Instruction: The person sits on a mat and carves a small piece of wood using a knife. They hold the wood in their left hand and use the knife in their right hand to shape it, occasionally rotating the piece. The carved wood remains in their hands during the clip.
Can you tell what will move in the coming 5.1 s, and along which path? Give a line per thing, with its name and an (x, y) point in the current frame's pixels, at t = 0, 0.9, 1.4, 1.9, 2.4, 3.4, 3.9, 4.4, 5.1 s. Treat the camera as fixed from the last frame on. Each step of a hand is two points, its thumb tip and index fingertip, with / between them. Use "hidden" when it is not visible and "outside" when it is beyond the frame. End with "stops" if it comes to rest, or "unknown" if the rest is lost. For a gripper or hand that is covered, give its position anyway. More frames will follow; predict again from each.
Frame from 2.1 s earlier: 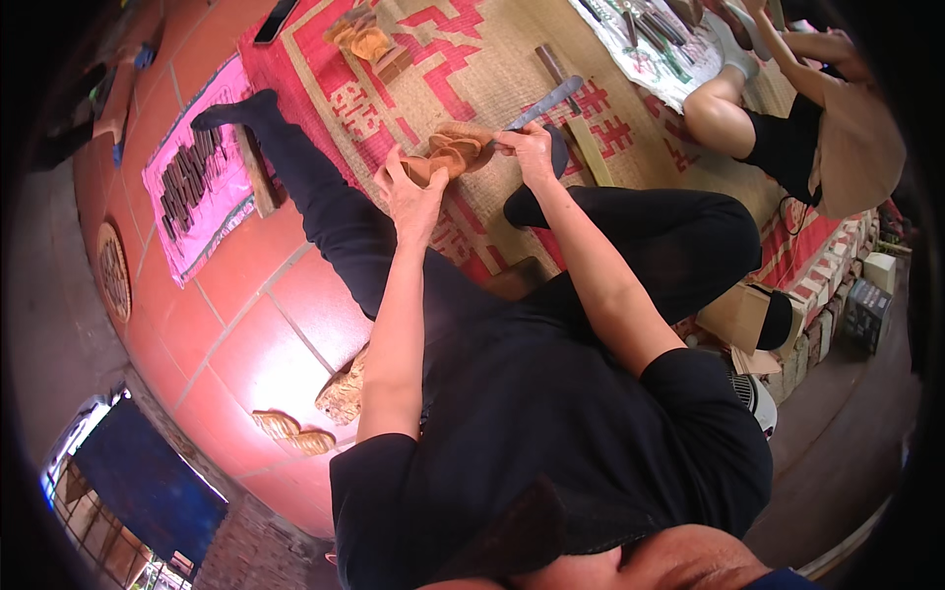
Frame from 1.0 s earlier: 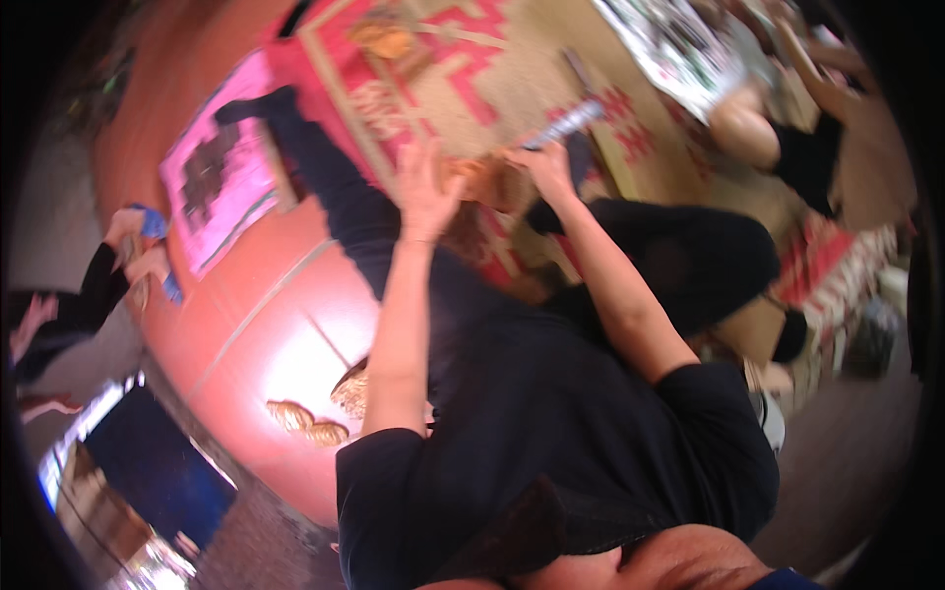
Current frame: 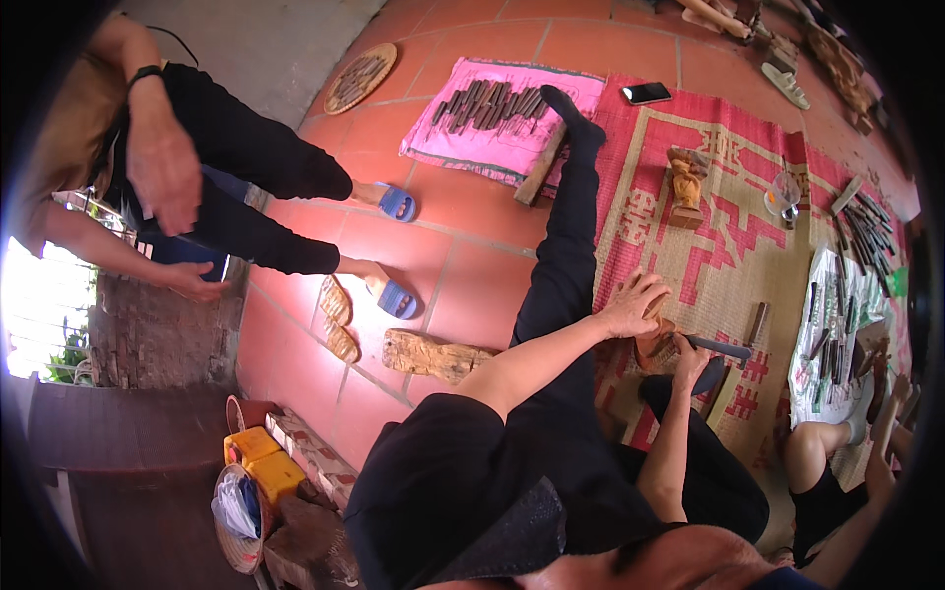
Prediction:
long flat carving knife: (713, 347) (732, 358) (732, 360) (724, 358) (706, 344) (715, 338) (710, 325) (730, 344) (808, 479)
left hand: (653, 328)/(668, 291) (660, 329)/(675, 295) (648, 326)/(666, 283) (651, 314)/(660, 283) (647, 310)/(657, 277) (652, 314)/(662, 281) (653, 316)/(663, 283) (655, 320)/(665, 285) (660, 327)/(668, 281)
right hand: (681, 335)/(682, 337) (702, 336)/(702, 340) (707, 337)/(709, 338) (687, 339)/(689, 337) (668, 334)/(673, 331) (678, 328)/(682, 322) (673, 327)/(679, 322) (699, 328)/(701, 326) (795, 417)/(800, 424)

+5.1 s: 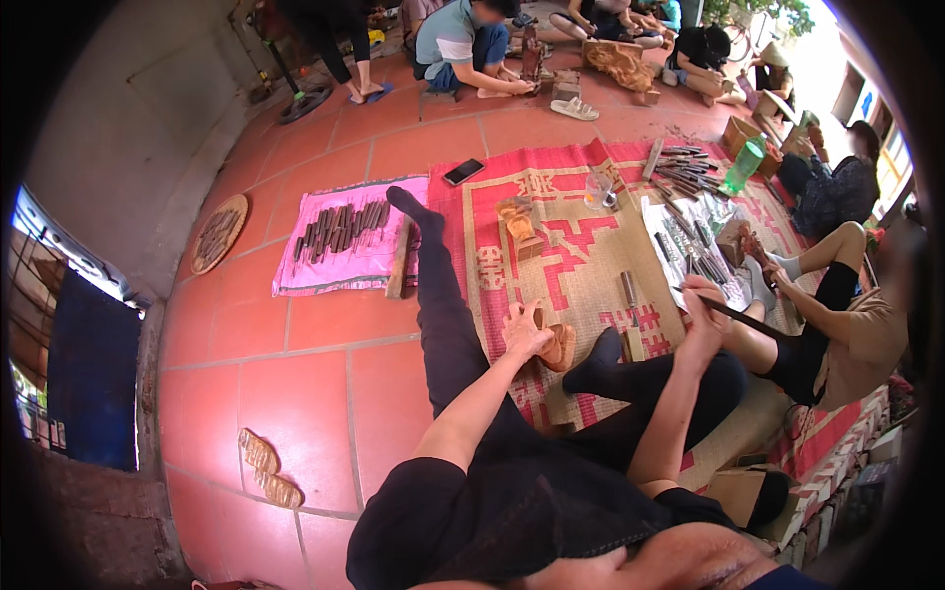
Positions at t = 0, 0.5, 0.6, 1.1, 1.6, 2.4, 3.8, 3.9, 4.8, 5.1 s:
small carved wooden figurine: (555, 345) (559, 329) (553, 329) (544, 327) (549, 328) (546, 329) (552, 327) (554, 327) (541, 323) (536, 322)
long flat carving knife: (734, 314) (793, 423) (788, 415) (774, 401) (774, 401) (771, 399) (613, 288) (614, 287) (604, 306) (602, 307)
left hand: (550, 336)/(537, 301) (556, 324)/(543, 290) (548, 323)/(538, 290) (538, 323)/(523, 292) (539, 327)/(525, 296) (543, 331)/(527, 298) (546, 333)/(536, 300) (546, 333)/(536, 300) (533, 322)/(507, 289) (527, 320)/(504, 289)
right hand: (686, 293)/(693, 293) (770, 383)/(773, 380) (762, 376)/(765, 374) (739, 366)/(740, 367) (737, 366)/(739, 368) (738, 364)/(736, 364) (573, 297)/(576, 299) (572, 297)/(575, 299) (567, 312)/(568, 313) (566, 313)/(567, 315)

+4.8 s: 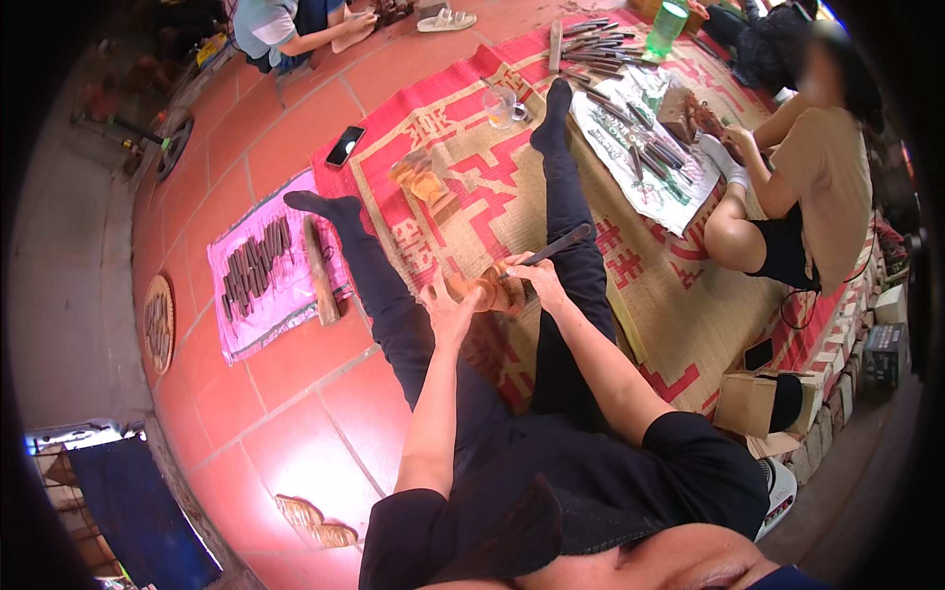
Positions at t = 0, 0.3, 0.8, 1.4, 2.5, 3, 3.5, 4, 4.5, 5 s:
long flat carving knife: (552, 248) (551, 250) (549, 251) (552, 248) (531, 234) (522, 237) (518, 237) (507, 240) (520, 235) (511, 239)
left hand: (480, 293)/(438, 267) (472, 295)/(433, 270) (479, 287)/(446, 261) (465, 281)/(433, 261) stops
right hand: (513, 269)/(514, 269) (512, 271)/(514, 271) (512, 273)/(514, 273) (512, 265)/(512, 262) (496, 259)/(498, 259) (494, 265)/(493, 263) (490, 265)/(492, 261) (485, 267)/(488, 264) (488, 259)/(490, 257) (485, 264)/(484, 263)

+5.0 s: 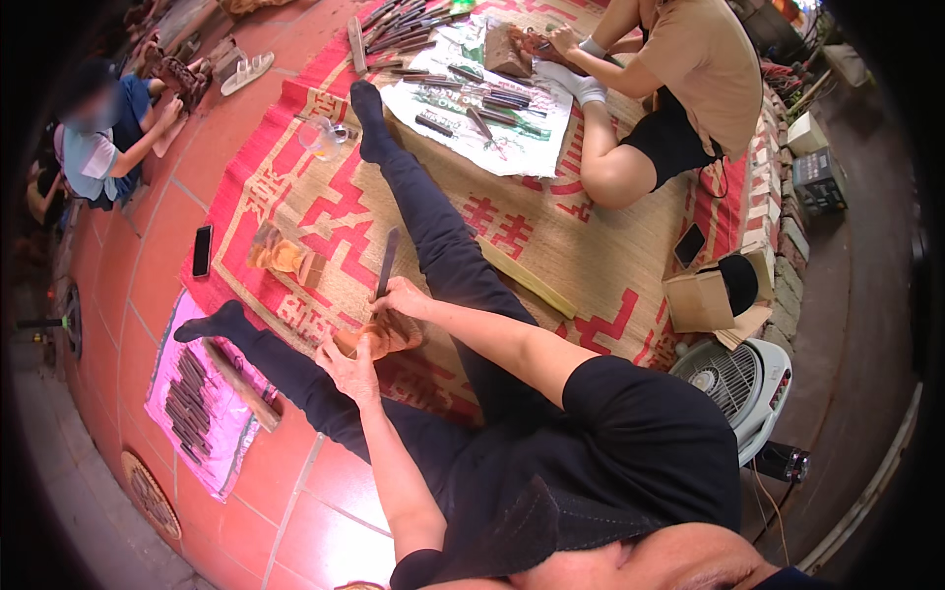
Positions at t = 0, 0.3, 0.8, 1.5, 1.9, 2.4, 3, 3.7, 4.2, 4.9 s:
long flat carving knife: (385, 267) (393, 248) (369, 247) (402, 262) (410, 254) (402, 255) (402, 251) (410, 251) (396, 261) (397, 257)
right hand: (373, 305)/(372, 303) (372, 285)/(373, 286) (365, 295)/(368, 296) (384, 306)/(388, 304) (385, 295)/(387, 295) (383, 299)/(383, 297) (384, 293)/(384, 290) (384, 292)/(384, 287) (383, 300)/(383, 297) (385, 297)/(386, 295)

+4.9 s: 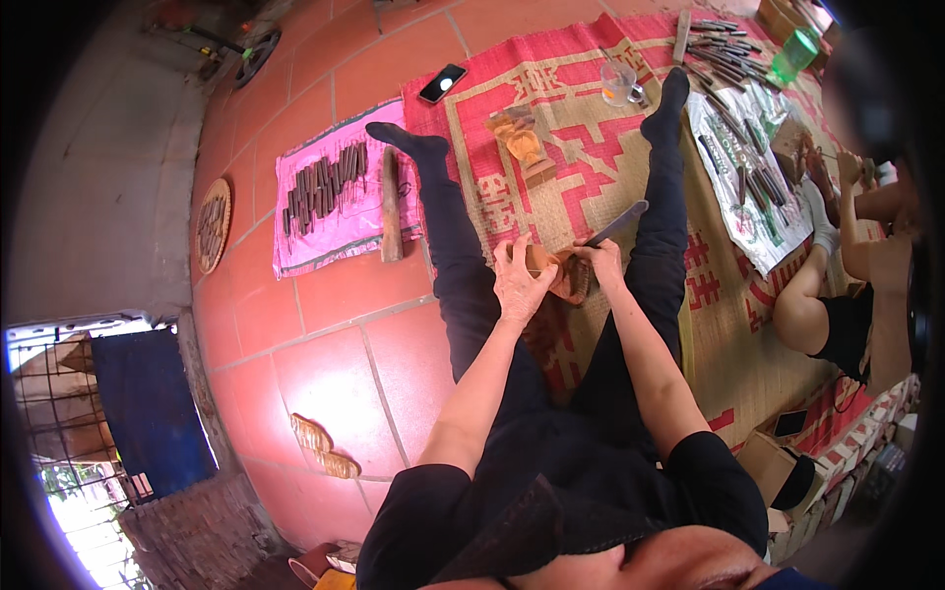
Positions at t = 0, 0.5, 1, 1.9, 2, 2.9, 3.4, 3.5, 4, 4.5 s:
long flat carving knife: (614, 226) (625, 230) (611, 233) (630, 231) (609, 226) (627, 230) (622, 225) (632, 233) (621, 229) (627, 225)

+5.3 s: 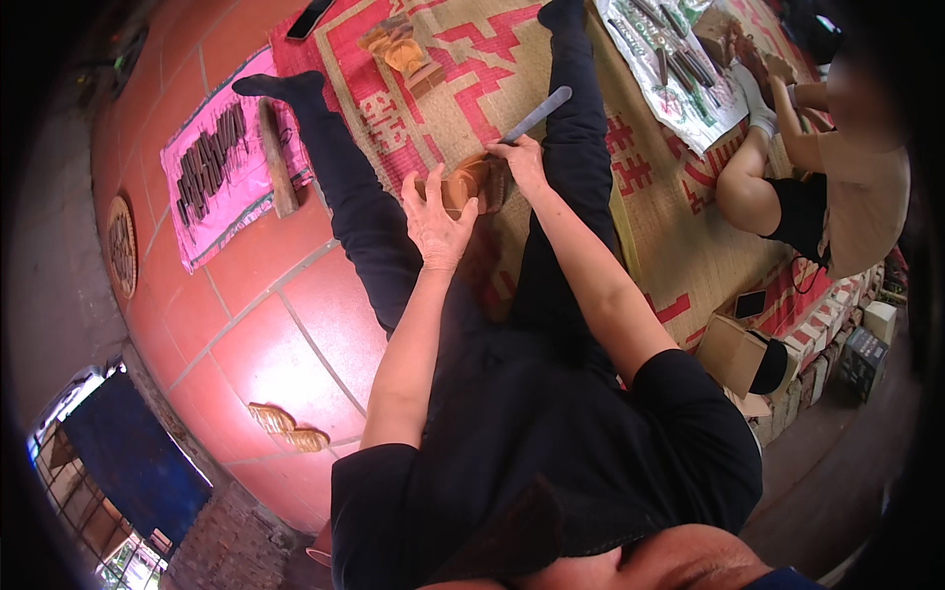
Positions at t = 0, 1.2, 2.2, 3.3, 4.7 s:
long flat carving knife: (533, 118) (522, 118) (506, 115) (518, 117) (538, 119)

